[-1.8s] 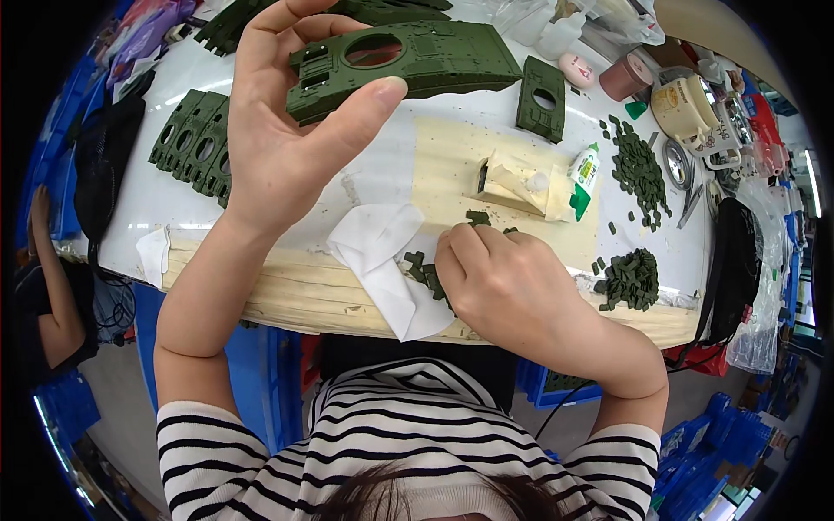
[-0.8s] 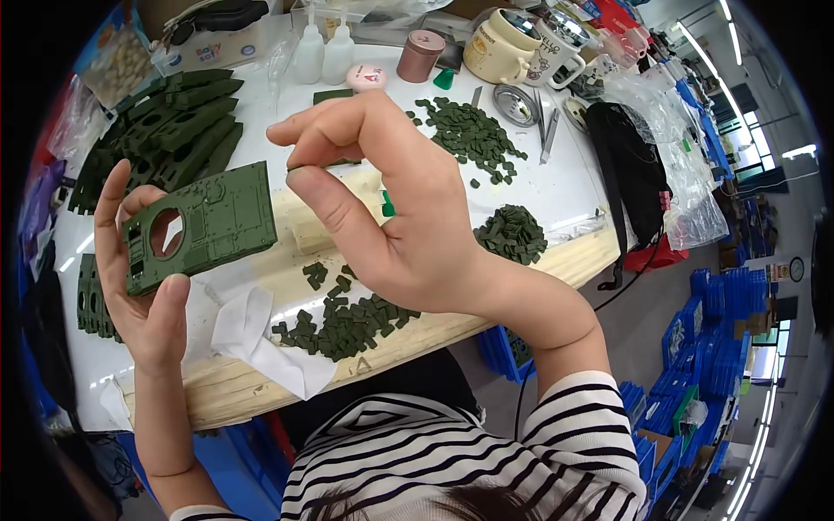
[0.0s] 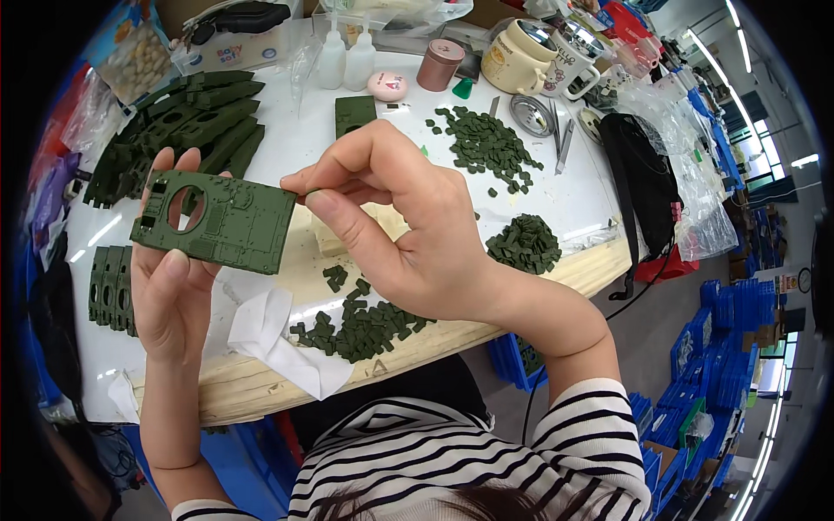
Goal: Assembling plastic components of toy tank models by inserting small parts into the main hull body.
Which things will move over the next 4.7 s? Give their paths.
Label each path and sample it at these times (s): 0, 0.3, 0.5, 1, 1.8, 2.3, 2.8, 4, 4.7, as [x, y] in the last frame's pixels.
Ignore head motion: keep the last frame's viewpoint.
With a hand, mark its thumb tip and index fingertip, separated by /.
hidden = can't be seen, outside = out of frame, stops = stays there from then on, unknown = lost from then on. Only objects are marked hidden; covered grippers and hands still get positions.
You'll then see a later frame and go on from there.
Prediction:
green toy tank hull: [215, 219] [230, 224] [245, 231] [269, 255] [280, 268] [319, 297] [325, 304] [325, 300] [309, 318]
small green plastic hatch: [302, 199] [323, 184] [317, 191] [325, 197] [318, 229] [308, 259] [302, 273] [299, 273] [282, 263]
left hand: [180, 248]/[173, 157] [187, 243]/[202, 149] [208, 251]/[217, 154] [234, 275]/[247, 162] [246, 289]/[264, 172] [293, 325]/[306, 208] [314, 328]/[312, 207] [316, 327]/[307, 208] [277, 325]/[318, 213]
right hand: [320, 202]/[330, 183] [329, 194]/[331, 180] [330, 196]/[313, 178] [336, 199]/[324, 184] [326, 233]/[322, 223] [323, 270]/[323, 253] [322, 282]/[324, 269] [320, 280]/[328, 267] [337, 290]/[319, 210]

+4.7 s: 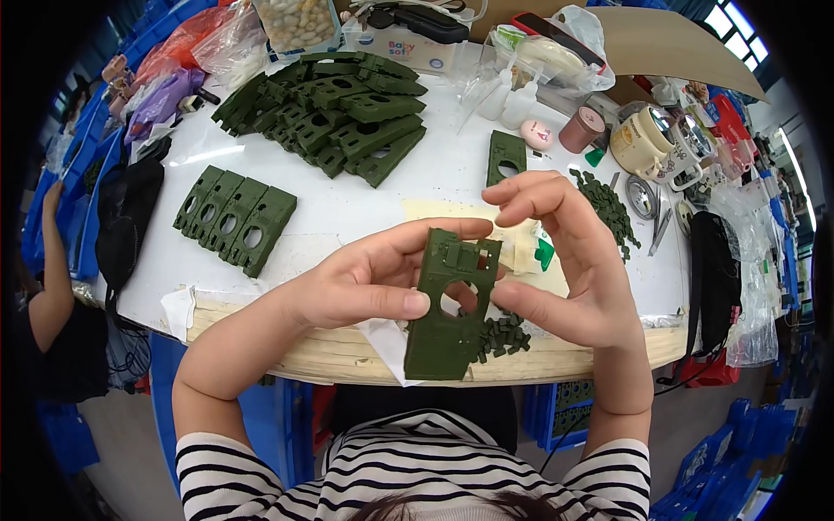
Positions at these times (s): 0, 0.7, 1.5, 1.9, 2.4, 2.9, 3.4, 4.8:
green toy tank hull: [451, 306] [428, 233] [402, 219] [407, 210] [408, 197] [414, 208] [417, 212] [416, 216]
small green plastic hatch: [444, 253] [502, 213] [467, 226] hidden hidden hidden hidden hidden
small green plastic hatch: hidden hidden hidden hidden [510, 220] [497, 246] [483, 263] [465, 270]
left hand: [432, 302]/[478, 223] [444, 314]/[448, 180] [412, 258]/[432, 170] [401, 226]/[432, 166] [409, 208]/[429, 158] [417, 222]/[434, 167] [427, 236]/[436, 168] [429, 254]/[441, 171]
right hand: [495, 290]/[508, 223] [468, 285]/[497, 194] [580, 300]/[580, 293] [581, 294]/[576, 284] [522, 231]/[509, 207] [503, 256]/[499, 244] [495, 270]/[495, 259] [480, 278]/[487, 270]

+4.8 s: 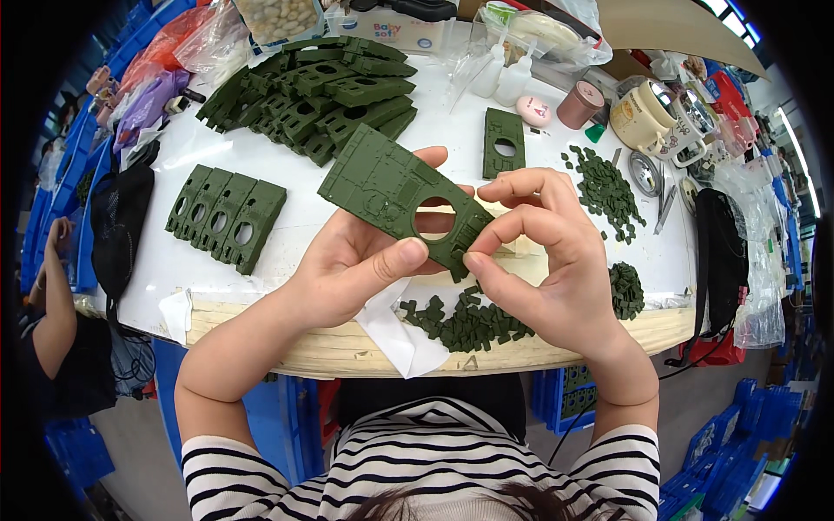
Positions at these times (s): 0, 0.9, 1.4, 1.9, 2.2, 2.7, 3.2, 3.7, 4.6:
green toy tank hull: [409, 201] [408, 202] [408, 202] [391, 188] [391, 189] [392, 191] [403, 193] [347, 233] [357, 217]
small green plastic hatch: [464, 255] [463, 256] [462, 254] [454, 238] hidden hidden hidden hidden hidden
left hand: [424, 241]/[434, 152] [426, 242]/[435, 154] [428, 245]/[434, 156] [409, 220]/[422, 144] [406, 215]/[414, 146] [402, 208]/[432, 142] [395, 196]/[438, 156] [354, 221]/[357, 189] [349, 214]/[340, 195]
right hand: [481, 263]/[488, 255] [479, 265]/[486, 253] [476, 267]/[487, 254] [467, 269]/[467, 239] [462, 274]/[456, 242] [452, 293]/[451, 252] [499, 259]/[514, 221] [518, 208]/[519, 213] [507, 219]/[513, 227]

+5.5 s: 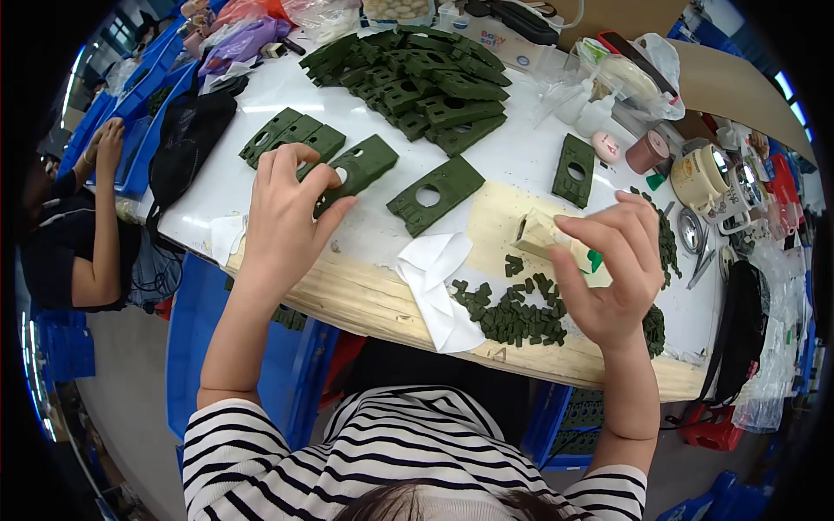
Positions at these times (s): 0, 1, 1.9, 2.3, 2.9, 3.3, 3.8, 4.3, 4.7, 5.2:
green toy tank hull: [352, 172] [506, 197] [515, 211] [515, 206] [516, 216] [516, 229] [514, 233] stops
small rounded green plastic cover: hidden hidden [604, 208] [589, 217] [587, 211] [572, 221] [562, 223] [557, 226] [553, 224] [549, 223]
left hand: [344, 202]/[328, 186] [498, 233]/[496, 154] [506, 256]/[515, 175] [508, 252]/[515, 171] [510, 261]/[516, 178] [509, 275]/[519, 191] [510, 282]/[520, 197] [512, 287]/[520, 202] [512, 288]/[519, 206] [514, 289]/[519, 210]
right hand: [547, 250]/[566, 225] [641, 236]/[644, 231] [601, 218]/[601, 197] [586, 231]/[586, 202] [589, 225]/[585, 198] [578, 229]/[575, 214] [566, 238]/[569, 228] [562, 236]/[564, 232] stops

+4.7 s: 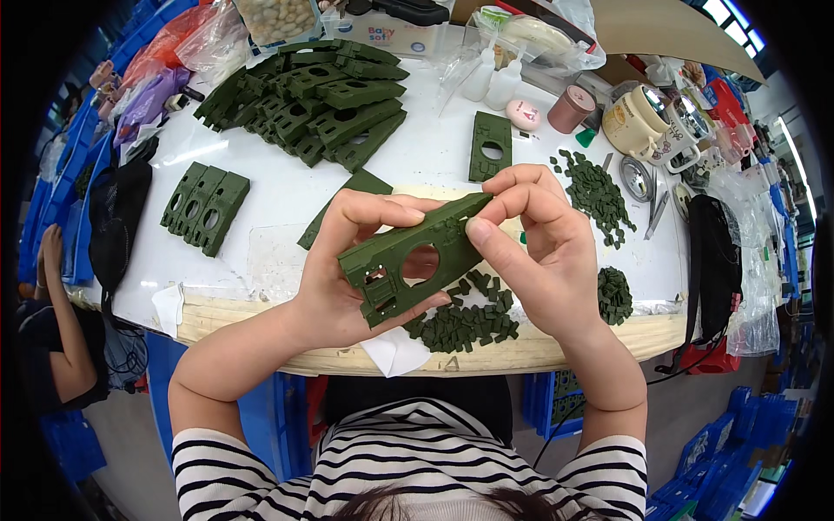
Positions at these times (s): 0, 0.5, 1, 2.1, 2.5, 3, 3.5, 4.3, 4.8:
green toy tank hull: [418, 257] [418, 257] [418, 257] [364, 166] [357, 156] [379, 172] [418, 234] [450, 282] [452, 284]
small green plastic hatch: hidden hidden hidden hidden hidden [489, 232] [493, 230] [471, 251] [454, 257]
left hand: [436, 302]/[416, 218] [439, 303]/[417, 223] [435, 305]/[419, 224] [372, 193]/[361, 130] [350, 171]/[363, 121] [359, 180]/[379, 126] [409, 257]/[435, 180] [438, 311]/[462, 226] [451, 320]/[475, 232]
right hand: [474, 236]/[479, 227] [472, 235]/[481, 227] [472, 237]/[483, 232] [430, 320]/[426, 311] [426, 328]/[433, 322] [489, 260]/[490, 238] [497, 241]/[492, 211] [478, 268]/[476, 254] [466, 271]/[471, 260]

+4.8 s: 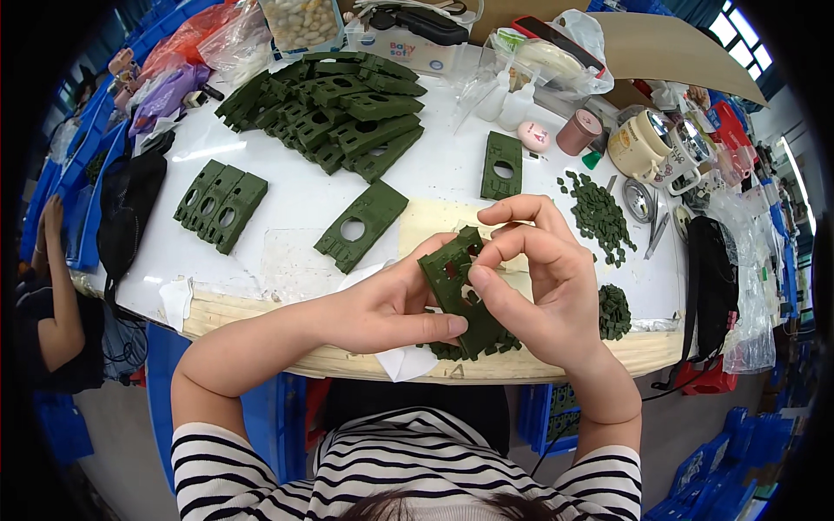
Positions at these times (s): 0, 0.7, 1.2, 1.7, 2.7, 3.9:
green toy tank hull: [463, 293] [463, 293] [463, 294] [466, 307] [465, 326] [408, 247]
small green plastic hatch: [468, 267] [457, 274] [455, 276] [449, 270] hidden [467, 250]
right hand: [479, 280]/[483, 271] [471, 287]/[479, 277] [470, 288]/[480, 281] [501, 268]/[517, 253] [470, 294]/[481, 248] [572, 309]/[580, 301]

